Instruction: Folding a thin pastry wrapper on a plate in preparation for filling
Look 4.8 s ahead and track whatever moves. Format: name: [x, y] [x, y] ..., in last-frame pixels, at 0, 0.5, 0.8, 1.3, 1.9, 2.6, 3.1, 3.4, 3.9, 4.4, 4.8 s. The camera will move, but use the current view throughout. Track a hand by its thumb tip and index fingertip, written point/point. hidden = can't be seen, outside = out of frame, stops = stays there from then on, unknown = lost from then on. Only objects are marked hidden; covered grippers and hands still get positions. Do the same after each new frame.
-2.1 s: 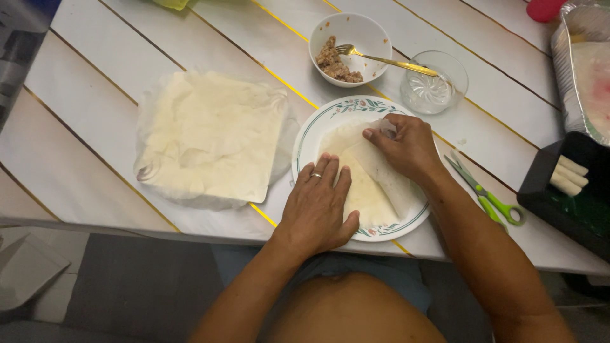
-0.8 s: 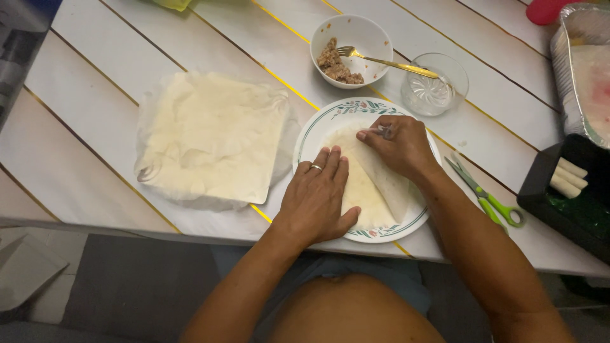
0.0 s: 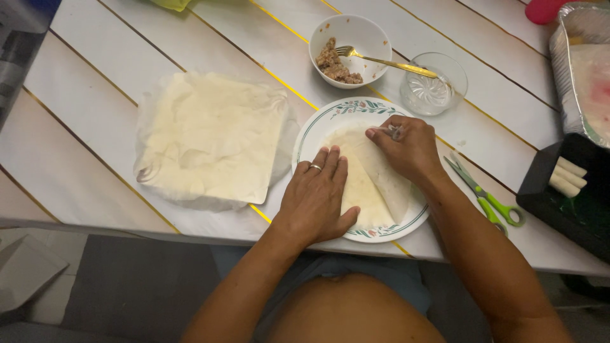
round pastry wrappers stuck together: [362, 189] [362, 189] [365, 187] [374, 188] stops
left hand: [357, 209]/[344, 159] [357, 209]/[343, 159] [359, 216]/[345, 166] [377, 254]/[375, 204] [362, 213]/[353, 176] stops
right hand: [372, 129]/[377, 133] [380, 131]/[384, 135] [362, 135]/[365, 133] [353, 151]/[361, 150] [349, 158]/[359, 144] [351, 156]/[359, 153] [364, 148]/[367, 149] [370, 145]/[373, 146] [374, 144]/[380, 145] [380, 140]/[385, 144] [387, 139]/[390, 143]

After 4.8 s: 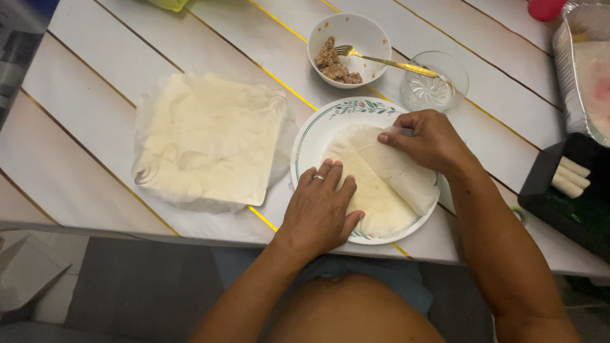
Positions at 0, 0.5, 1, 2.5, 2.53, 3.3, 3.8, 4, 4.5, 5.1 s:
thin translucent pastry wrapper: [397, 170] [397, 173] [398, 179] [403, 167] [403, 167] [448, 158] [380, 191] [362, 189] [240, 145] [231, 134]
left hand: [361, 212]/[353, 178] [360, 213]/[352, 181] [363, 207]/[356, 166] [363, 210]/[355, 167] [363, 210]/[355, 167] [363, 211]/[351, 175] [357, 179]/[336, 184] [327, 178]/[326, 180] [221, 117]/[216, 114] [207, 102]/[200, 96]
right hand: [386, 139]/[390, 143] [382, 149]/[385, 144] [360, 150]/[370, 148] [400, 131]/[405, 135] [402, 131]/[406, 135] [446, 115]/[453, 123] [394, 146]/[403, 151] [366, 151]/[370, 155] [267, 109]/[274, 102] [257, 90]/[258, 82]

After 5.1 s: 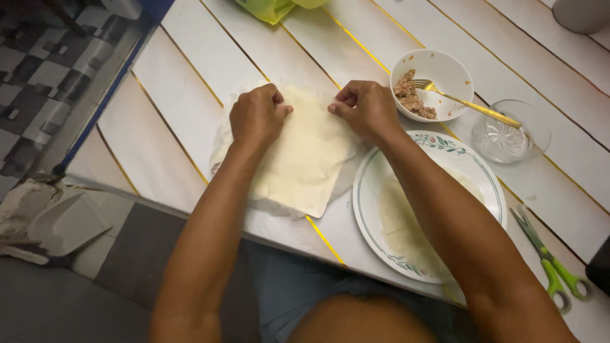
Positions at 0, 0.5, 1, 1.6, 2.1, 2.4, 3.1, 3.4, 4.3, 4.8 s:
round pastry wrappers stuck together: [412, 212] [412, 212] [412, 212] [412, 212] [412, 212] [412, 212] [412, 212] [424, 207] [426, 201] [413, 204]
left hand: [286, 110]/[281, 104] [289, 118]/[273, 94] [373, 229]/[369, 203] [403, 264]/[408, 247] [423, 270]/[431, 260] [430, 260]/[436, 255] [444, 261]/[457, 255] [421, 248]/[440, 237] [434, 239]/[455, 227] [404, 235]/[389, 216]
right hand: [335, 108]/[337, 100] [368, 126]/[373, 101] [445, 270]/[444, 230] [500, 239]/[519, 214] [515, 250]/[523, 224] [516, 253]/[523, 229] [489, 272]/[493, 241] [467, 277]/[467, 250] [465, 257]/[461, 242] [426, 259]/[431, 247]

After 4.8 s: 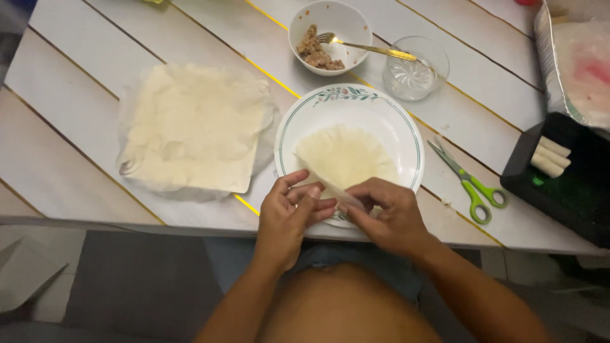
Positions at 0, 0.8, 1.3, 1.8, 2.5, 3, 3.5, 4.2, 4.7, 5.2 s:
left hand: [316, 190]/[307, 176] [335, 197]/[323, 177] [318, 189]/[300, 170] [309, 185]/[303, 175] [305, 186]/[296, 176] [307, 182]/[287, 164] [315, 185]/[285, 164] [313, 198]/[310, 181] [306, 203]/[305, 196] [309, 204]/[305, 200]
right hand: [341, 207]/[343, 195] [341, 183]/[342, 173] [332, 183]/[335, 172] [325, 186]/[327, 173] [326, 189]/[330, 174] [322, 191]/[330, 179] [319, 185]/[323, 170] [321, 184]/[325, 171] [314, 188]/[314, 173] [332, 202]/[332, 176]

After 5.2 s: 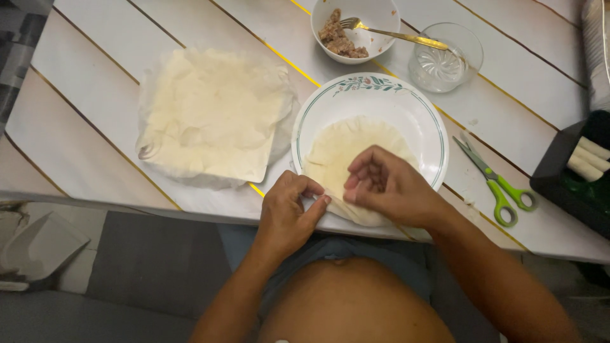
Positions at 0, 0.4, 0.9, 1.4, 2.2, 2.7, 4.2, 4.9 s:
left hand: [325, 199]/[321, 194] [324, 202]/[320, 196] [321, 201]/[316, 184] [327, 213]/[334, 210] [335, 217]/[336, 211] [369, 235]/[363, 210] [367, 239]/[359, 207] [366, 238]/[359, 205]
right hand: [349, 198]/[350, 171] [349, 209]/[350, 191] [353, 202]/[350, 194] [352, 182]/[349, 179] [363, 181]/[363, 178] [362, 189]/[366, 186] [343, 174]/[347, 175] [357, 163]/[361, 164]

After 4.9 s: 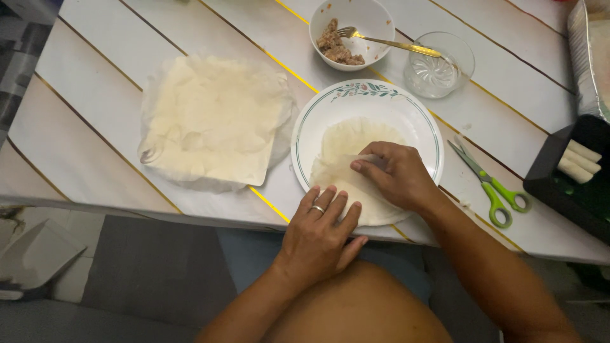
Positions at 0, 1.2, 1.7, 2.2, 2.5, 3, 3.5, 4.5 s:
round pastry wrappers stuck together: [357, 173] [365, 170] [365, 171] [370, 174] [378, 173] [384, 170] [381, 159] [377, 163]
left hand: [365, 237]/[358, 205] [378, 240]/[372, 204] [380, 241]/[374, 205] [381, 184]/[376, 143] [374, 165]/[378, 150] [380, 156]/[372, 154] [389, 156]/[378, 150] [366, 141]/[353, 153]
right hand: [355, 164]/[360, 165] [370, 167]/[377, 172] [369, 157]/[373, 156] [369, 170]/[369, 162] [390, 172]/[410, 139] [405, 181]/[451, 136] [400, 155]/[420, 125] [408, 142]/[410, 149]

